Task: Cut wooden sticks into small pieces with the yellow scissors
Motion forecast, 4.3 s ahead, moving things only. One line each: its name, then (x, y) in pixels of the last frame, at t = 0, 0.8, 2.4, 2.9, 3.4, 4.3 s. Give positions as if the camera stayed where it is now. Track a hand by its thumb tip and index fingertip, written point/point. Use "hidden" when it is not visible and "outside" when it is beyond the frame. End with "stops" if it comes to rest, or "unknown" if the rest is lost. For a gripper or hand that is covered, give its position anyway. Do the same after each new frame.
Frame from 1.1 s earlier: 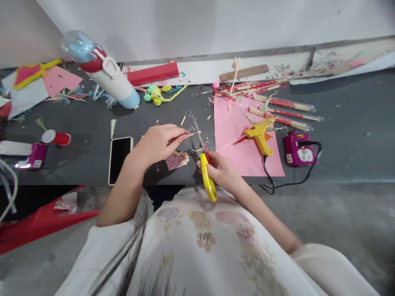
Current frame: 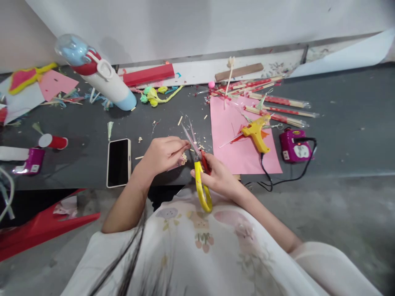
thin wooden stick: (187, 146) (185, 139) (191, 138) (191, 141) (187, 135) (189, 145)
left hand: (187, 147)/(190, 150) (183, 141)/(185, 144) (187, 144)/(191, 142) (186, 146)/(191, 146) (182, 140)/(186, 137) (188, 146)/(188, 151)

